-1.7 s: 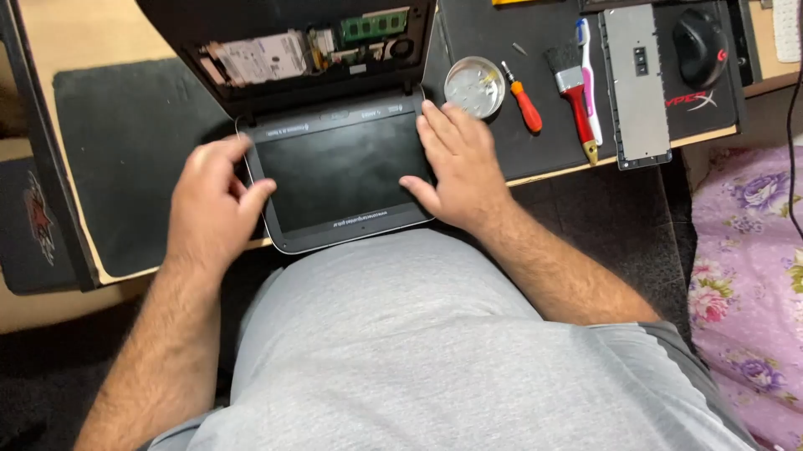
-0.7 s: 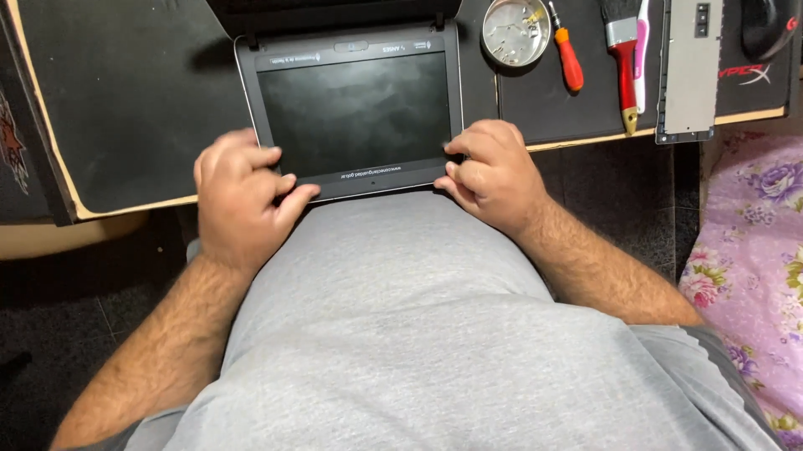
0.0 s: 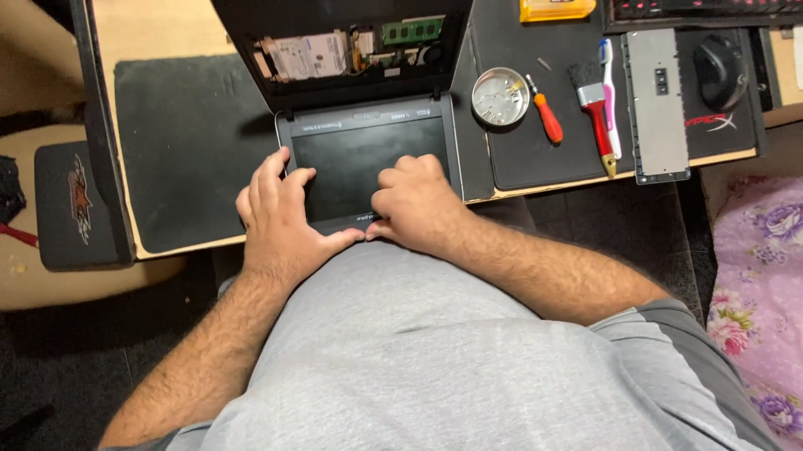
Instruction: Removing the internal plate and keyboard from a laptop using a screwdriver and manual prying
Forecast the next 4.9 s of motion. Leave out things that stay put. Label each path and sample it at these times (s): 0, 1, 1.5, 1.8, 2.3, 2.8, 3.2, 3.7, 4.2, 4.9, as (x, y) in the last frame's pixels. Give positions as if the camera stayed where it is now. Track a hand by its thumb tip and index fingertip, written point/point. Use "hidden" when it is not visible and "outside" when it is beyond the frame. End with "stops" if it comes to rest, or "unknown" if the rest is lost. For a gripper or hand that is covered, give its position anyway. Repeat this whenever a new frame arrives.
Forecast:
small black and white laptop: (361, 110) (358, 105) (349, 90) stops
red and orange screwdriver: (546, 114) (546, 114) (546, 114) (551, 128) (574, 27) outside outside (467, 89) (452, 105) (451, 111)
tiny silver screw: hidden hidden hidden hidden hidden hidden hidden (409, 109) (391, 117) (390, 119)
left hand: (357, 234)/(312, 172) (254, 59)/(265, 52) (253, 72)/(217, 39) (365, 85)/(361, 102) (386, 119)/(372, 128) (388, 125)/(372, 135) (389, 132)/(376, 141) (387, 114)/(388, 81) (387, 113)/(388, 104) (389, 116)/(386, 121)
right hand: (364, 236)/(394, 215) (436, 211)/(446, 183) (505, 166)/(513, 149) (552, 147)/(567, 121) (577, 27)/(587, 8) outside outside (486, 78)/(493, 63) (471, 99)/(475, 82) (470, 107)/(477, 89)

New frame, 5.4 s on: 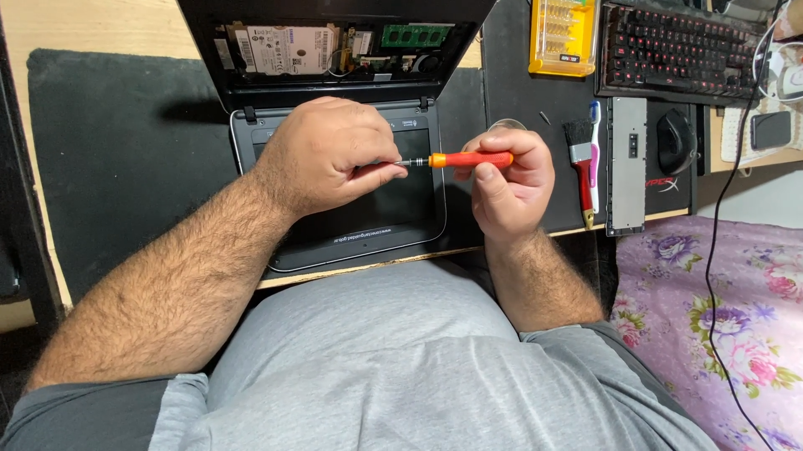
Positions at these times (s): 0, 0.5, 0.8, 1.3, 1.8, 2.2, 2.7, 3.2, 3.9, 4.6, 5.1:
red and orange screwdriver: (462, 159) (465, 165) (460, 167) (447, 185) (448, 180) (497, 220) (480, 226) (475, 225) (468, 226) (470, 224) (472, 234)
left hand: (406, 160)/(398, 162) (405, 164)/(398, 166) (404, 168)/(395, 169) (399, 171)/(384, 173) (412, 191)/(410, 166) (404, 189)/(405, 154) (400, 179)/(400, 153) (401, 184)/(401, 157) (399, 187)/(401, 158) (402, 182)/(402, 157) (404, 178)/(404, 157)
right hand: (483, 165)/(491, 144) (485, 171)/(494, 151) (478, 172)/(486, 156) (450, 201)/(445, 179) (452, 195)/(449, 170) (489, 237)/(532, 213) (469, 236)/(494, 223) (465, 234)/(488, 224) (473, 237)/(477, 222) (456, 234)/(470, 219) (457, 239)/(469, 237)

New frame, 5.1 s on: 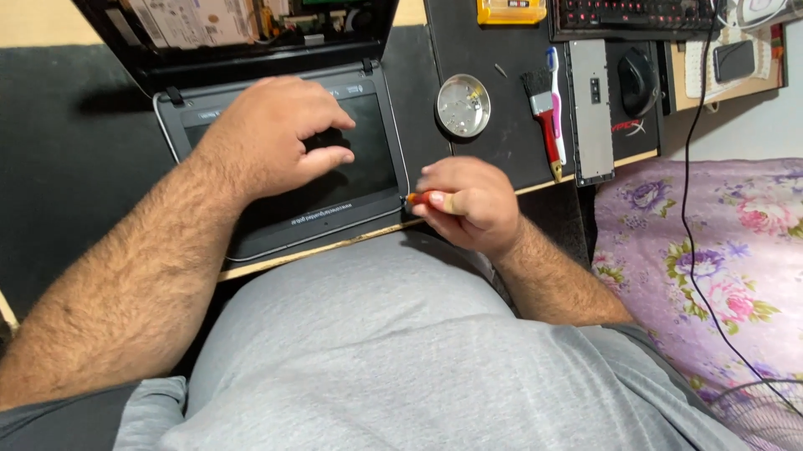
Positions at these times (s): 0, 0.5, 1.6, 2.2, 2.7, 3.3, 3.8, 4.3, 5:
left hand: (353, 150)/(349, 127) (359, 168)/(357, 138) (421, 203)/(413, 203) (416, 193)/(408, 190) (322, 187)/(315, 158) (249, 198)/(241, 200) (251, 203)/(244, 204) (252, 214)/(246, 207) (259, 209)/(247, 206)
right hand: (412, 207)/(423, 202) (415, 220)/(426, 190) (420, 217)/(421, 205) (415, 215)/(424, 190) (420, 200)/(433, 191) (404, 209)/(430, 187) (412, 200)/(433, 193) (412, 198)/(417, 197) (404, 199)/(415, 190)

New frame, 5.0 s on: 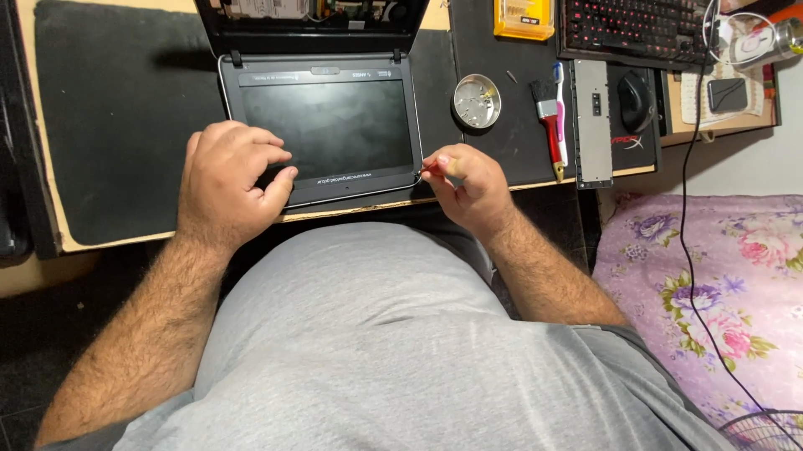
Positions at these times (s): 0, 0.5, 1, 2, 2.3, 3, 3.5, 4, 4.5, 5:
red and orange screwdriver: (434, 168) (463, 151) (473, 119) (498, 43) (456, 132) (425, 163) (432, 181) (424, 182) (435, 186) (408, 169)
tiny silver screw: hidden hidden hidden (443, 37) (391, 139) (377, 180) (369, 189) (373, 187) (380, 190) (353, 180)
left hand: (294, 165)/(284, 160) (294, 161)/(286, 159) (288, 160)/(286, 159) (340, 174)/(337, 155) (383, 175)/(374, 121) (375, 184)/(377, 175) (366, 178)/(367, 178) (367, 179)/(367, 183) (373, 187)/(372, 192) (351, 177)/(322, 127)
right hand: (421, 171)/(432, 161) (446, 151)/(453, 141) outside/(526, 10) (521, 54)/(542, 50) (480, 138)/(497, 125) (445, 168)/(459, 154) (450, 190)/(467, 181) (433, 190)/(443, 190) (434, 202)/(461, 179) (413, 181)/(431, 150)

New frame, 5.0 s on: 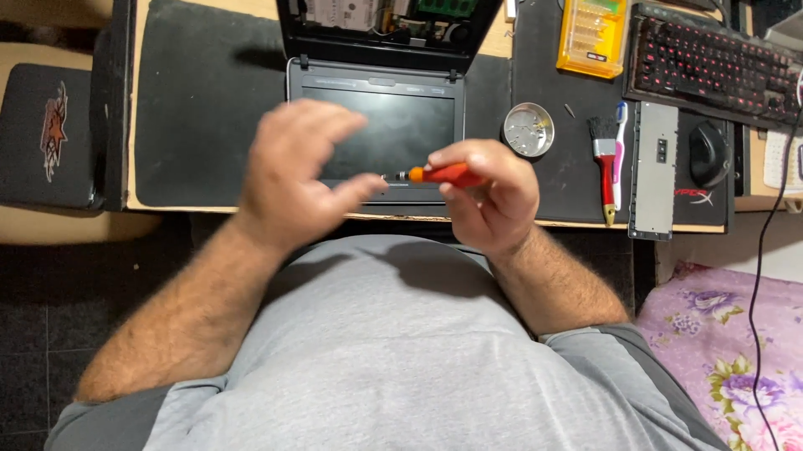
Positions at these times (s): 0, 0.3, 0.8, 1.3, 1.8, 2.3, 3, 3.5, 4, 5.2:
red and orange screwdriver: (439, 174) (377, 111) (327, 27) (321, 39) (321, 36) (319, 39) (317, 40) (295, 42) hidden hidden
tiny silver screw: (383, 177) (345, 135) (317, 98) (294, 67) hidden hidden hidden hidden hidden hidden
left hand: (383, 176)/(364, 124) (288, 140)/(289, 114) (299, 129)/(293, 92) (304, 115)/(296, 73) (302, 114)/(295, 72) (303, 116)/(296, 72) (305, 116)/(296, 72) (320, 65)/(301, 62) (309, 61)/(318, 66) (310, 55)/(311, 63)
right hand: (443, 187)/(464, 157) (378, 120)/(385, 82) (328, 33)/outside (322, 44)/(316, 14) (323, 41)/(319, 13) (321, 42)/(316, 15) (316, 45)/(308, 16) (291, 33)/(292, 22) (311, 38)/(292, 26) (305, 40)/(286, 7)

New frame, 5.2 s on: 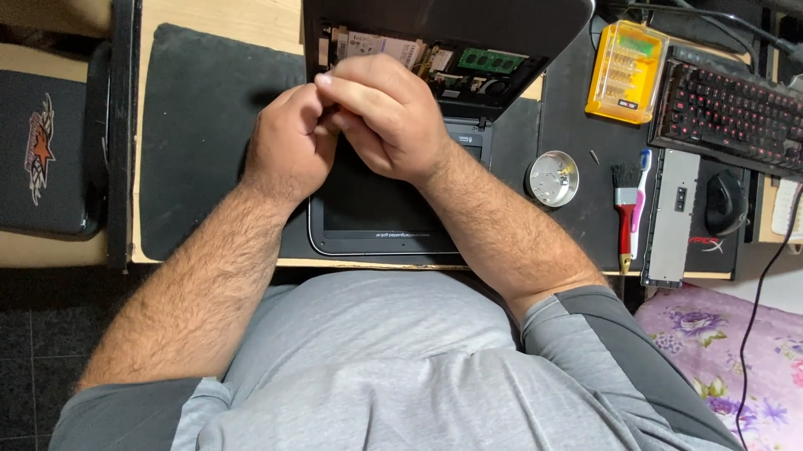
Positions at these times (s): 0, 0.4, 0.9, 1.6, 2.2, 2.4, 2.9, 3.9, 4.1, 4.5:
red and orange screwdriver: hidden hidden hidden hidden (335, 107) hidden hidden (616, 62) (633, 47) (606, 43)
left hand: (336, 111)/(334, 112) (350, 117)/(341, 101) (343, 108)/(342, 111) (336, 105)/(338, 120) (309, 96)/(303, 98) (322, 90)/(310, 103) (322, 96)/(316, 104) (314, 102)/(315, 88) stops
right hand: (340, 115)/(321, 80) (324, 119)/(350, 97) (325, 113)/(340, 109) (331, 110)/(336, 102) (338, 99)/(347, 100) (333, 108)/(339, 106) (327, 117)/(333, 119) (619, 54)/(627, 46) (622, 42)/(634, 34) (604, 46)/(609, 36)

